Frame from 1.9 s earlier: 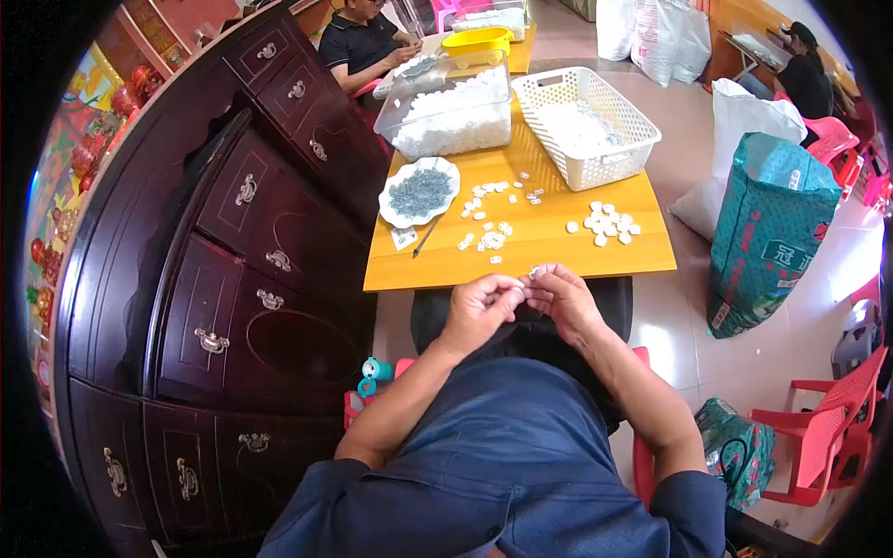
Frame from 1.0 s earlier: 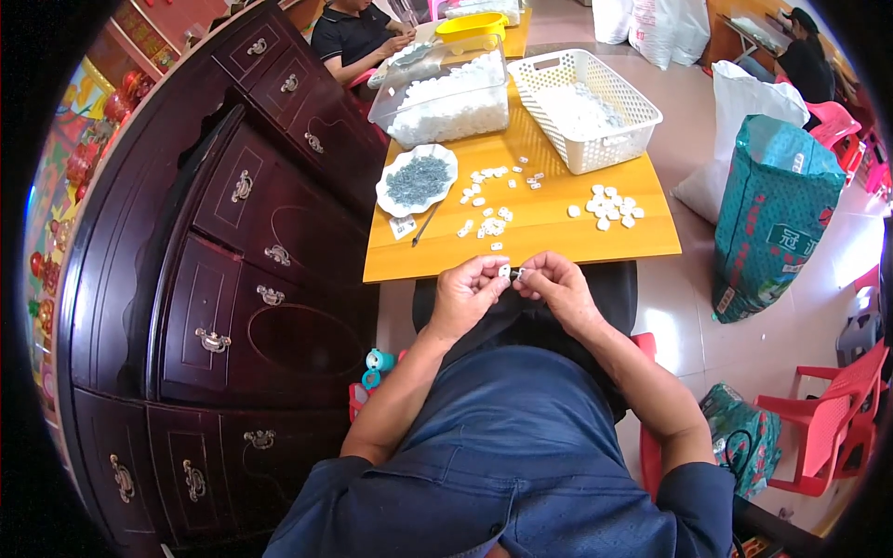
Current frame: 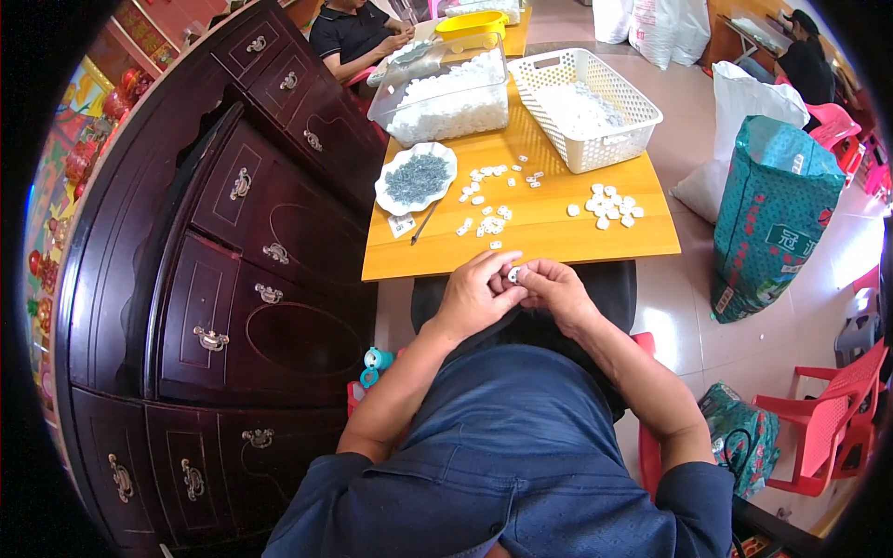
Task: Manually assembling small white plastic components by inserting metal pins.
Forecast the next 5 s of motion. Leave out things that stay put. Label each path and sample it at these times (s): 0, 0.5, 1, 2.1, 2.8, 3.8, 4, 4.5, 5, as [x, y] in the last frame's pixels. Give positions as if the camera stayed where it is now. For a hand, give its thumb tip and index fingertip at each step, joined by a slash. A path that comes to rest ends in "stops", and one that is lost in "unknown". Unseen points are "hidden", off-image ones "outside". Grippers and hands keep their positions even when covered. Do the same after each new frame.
white oval plastic shell: [515, 275] [520, 274] [522, 274] [529, 262] [550, 259] [576, 222] [580, 215] stops
small white plastic insert: hidden hidden hidden hidden [509, 219] [509, 219] [509, 219] [514, 224] [528, 240]
thin metal pin: hidden hidden hidden hidden hidden [471, 240] [487, 234] [497, 236] [507, 237]
left hand: [517, 287]/[518, 259] [526, 282]/[525, 261] [527, 277]/[524, 268] [533, 279]/[534, 257] [482, 189]/[482, 189] [468, 242]/[464, 240] [483, 240]/[483, 232] [485, 241]/[488, 234] [507, 246]/[511, 225]
right hand: [518, 274]/[512, 277] [530, 264]/[523, 270] [530, 264]/[521, 270] [538, 259]/[533, 269] [556, 264]/[557, 272] [550, 224]/[555, 218] [516, 226]/[521, 216] [522, 224]/[525, 218] [532, 245]/[533, 242]

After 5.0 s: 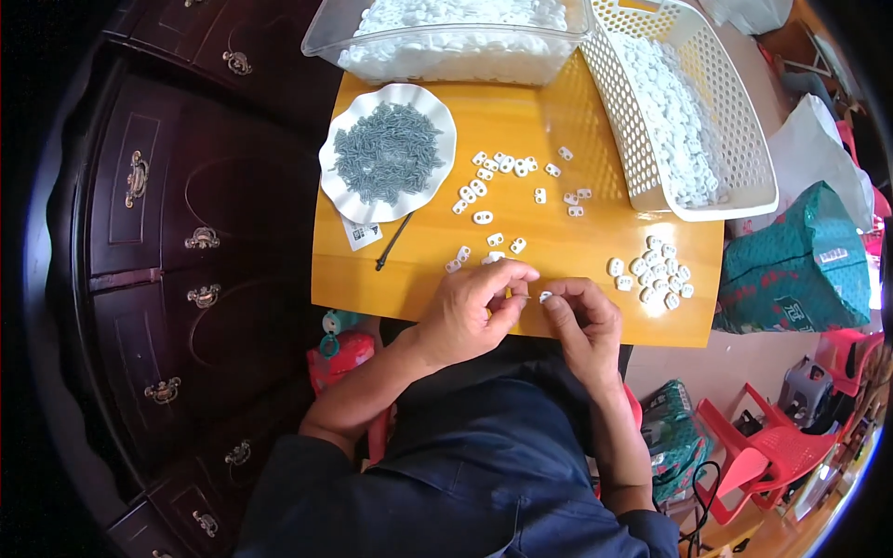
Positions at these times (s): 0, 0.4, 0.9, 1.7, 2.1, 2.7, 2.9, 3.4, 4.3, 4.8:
white oval plastic shell: [483, 218] [483, 218] [483, 218] [483, 218] [483, 218] [483, 218] [484, 219] [510, 254] [534, 285] [544, 288]
small white plastic insert: [546, 296] [541, 301] [539, 301] [539, 300] [537, 298] [564, 293] [558, 295] [553, 293] [574, 292] [579, 291]
thin metal pin: [520, 296] [531, 300] [532, 301] [534, 302] [535, 298] [558, 291] [552, 294] [556, 292] [563, 288] [572, 287]
left hand: [516, 297]/[529, 275] [522, 300]/[534, 275] [519, 300]/[532, 276] [521, 298]/[534, 278] [527, 300]/[540, 280] [474, 232]/[478, 214] [479, 226]/[482, 216] [507, 261]/[509, 252] [531, 293]/[541, 274] [541, 290]/[550, 277]
right hand: [549, 301]/[551, 296] [546, 303]/[547, 298] [546, 303]/[547, 299] [545, 303]/[547, 296] [545, 301]/[544, 296] [570, 294]/[571, 289] [567, 297]/[564, 290] [559, 300]/[559, 290] [571, 294]/[572, 293] [582, 291]/[578, 291]

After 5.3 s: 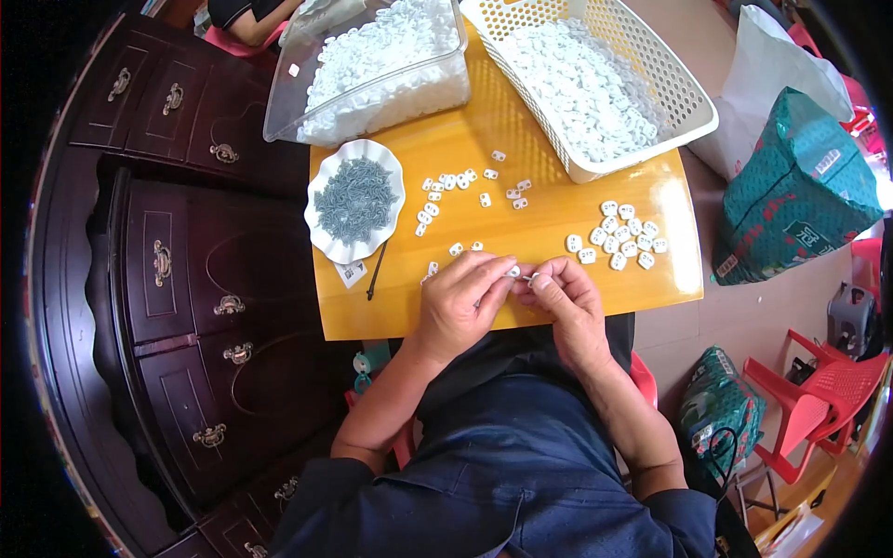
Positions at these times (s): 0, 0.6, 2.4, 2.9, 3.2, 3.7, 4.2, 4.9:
white oval plastic shell: [512, 271] [511, 274] [504, 279] [510, 282] [512, 281] [516, 286] [528, 282] [527, 288]
left hand: [506, 277]/[511, 260] [504, 277]/[510, 264] [499, 277]/[502, 266] [507, 279]/[509, 270] [506, 277]/[510, 270] [511, 278]/[515, 271] [531, 302]/[530, 256] [528, 299]/[532, 271]

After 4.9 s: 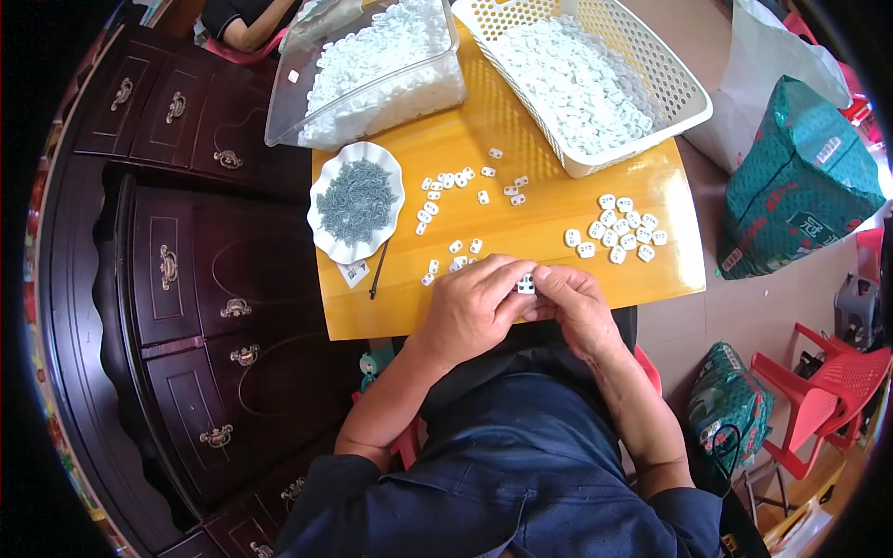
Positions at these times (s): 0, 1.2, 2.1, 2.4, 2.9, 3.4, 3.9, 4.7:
white oval plastic shell: [526, 283] [528, 276] [593, 235] [590, 236] stops
small white plastic insert: [420, 227] [420, 227] [420, 227] [420, 227] [420, 227] [411, 247] stops
white oval plastic shell: [424, 216] [424, 216] [424, 216] [424, 216] [424, 216] [418, 239] [425, 248] [425, 248]
white oval plastic shell: [431, 208] [431, 208] [431, 208] [431, 208] [431, 208] [420, 230] [423, 240] [423, 240]
left hand: [528, 294]/[530, 266] [529, 283]/[533, 262] [370, 232]/[363, 223] [374, 226]/[371, 219] [375, 224]/[374, 219] [381, 223]/[377, 216] [384, 218]/[381, 207] [371, 210]/[372, 206]
right hand: [542, 268]/[520, 282] [544, 267]/[523, 283] [607, 230]/[612, 229] [559, 238]/[557, 220] [458, 235]/[444, 199] [446, 267]/[431, 234] [477, 296]/[459, 268] [502, 270]/[489, 238]

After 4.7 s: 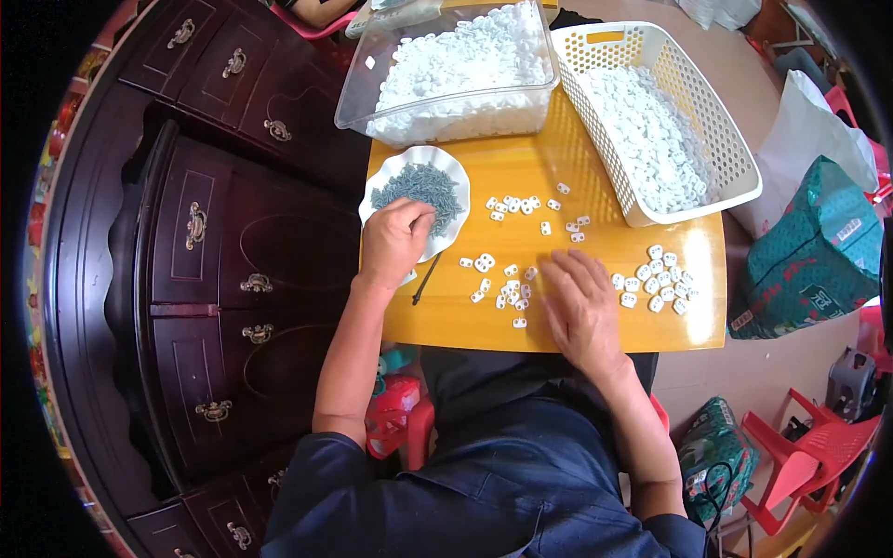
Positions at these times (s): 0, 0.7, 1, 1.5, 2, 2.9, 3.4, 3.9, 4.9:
small white plastic insert: [466, 262] [466, 262] [466, 262] [466, 262] [466, 262] hidden hidden [518, 308] hidden
left hand: [429, 216]/[431, 212] [482, 247]/[483, 243] [528, 264]/[527, 259] [506, 263]/[507, 257] [469, 291]/[469, 290] [449, 296]/[451, 292] [450, 299]/[452, 295] [507, 315]/[509, 304] [531, 323]/[532, 317]
right hand: [551, 301]/[546, 268] [526, 306]/[533, 268] [540, 306]/[551, 268] [567, 300]/[570, 260] [515, 266]/[512, 251] [474, 262]/[477, 255] [472, 264]/[477, 263] [527, 311]/[527, 307] [546, 323]/[539, 325]

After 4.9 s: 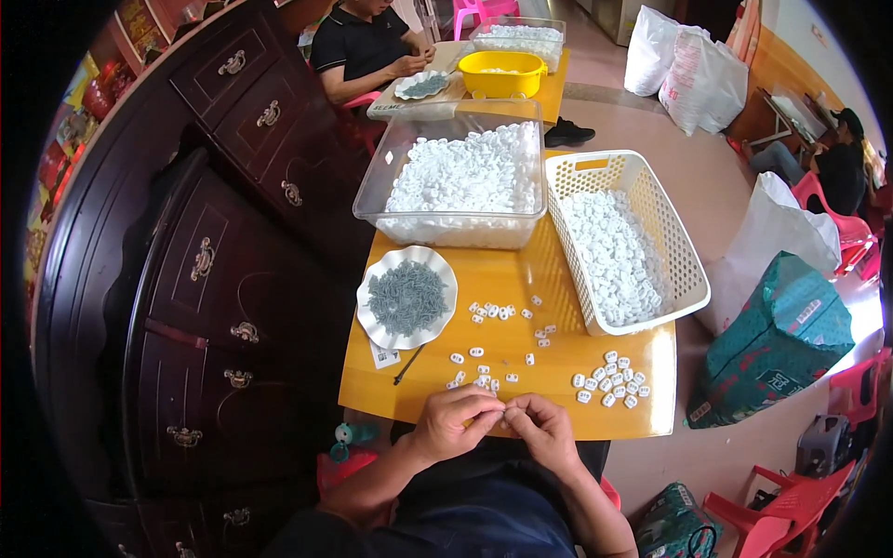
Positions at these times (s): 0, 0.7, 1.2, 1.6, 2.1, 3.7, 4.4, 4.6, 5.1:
small white plastic insert: hidden hidden hidden hidden [543, 398] [529, 411] [526, 411] [526, 409] [542, 400]
thin metal pin: hidden hidden hidden hidden [490, 408] [522, 413] [521, 412] [522, 411] [536, 400]
left hand: [497, 411]/[499, 406] [504, 408]/[498, 411] [476, 397]/[473, 398] [467, 401]/[464, 402] [484, 408]/[481, 407] [516, 411]/[515, 410] [516, 411]/[514, 409] [515, 411]/[514, 408] [467, 359]/[473, 345]
right hand: [510, 411]/[504, 413] [516, 413]/[519, 411] [543, 379]/[546, 377] [513, 374]/[515, 368] [544, 401]/[545, 396] [534, 413]/[526, 408] [527, 412]/[523, 412] [529, 412]/[524, 410] [548, 401]/[541, 397]

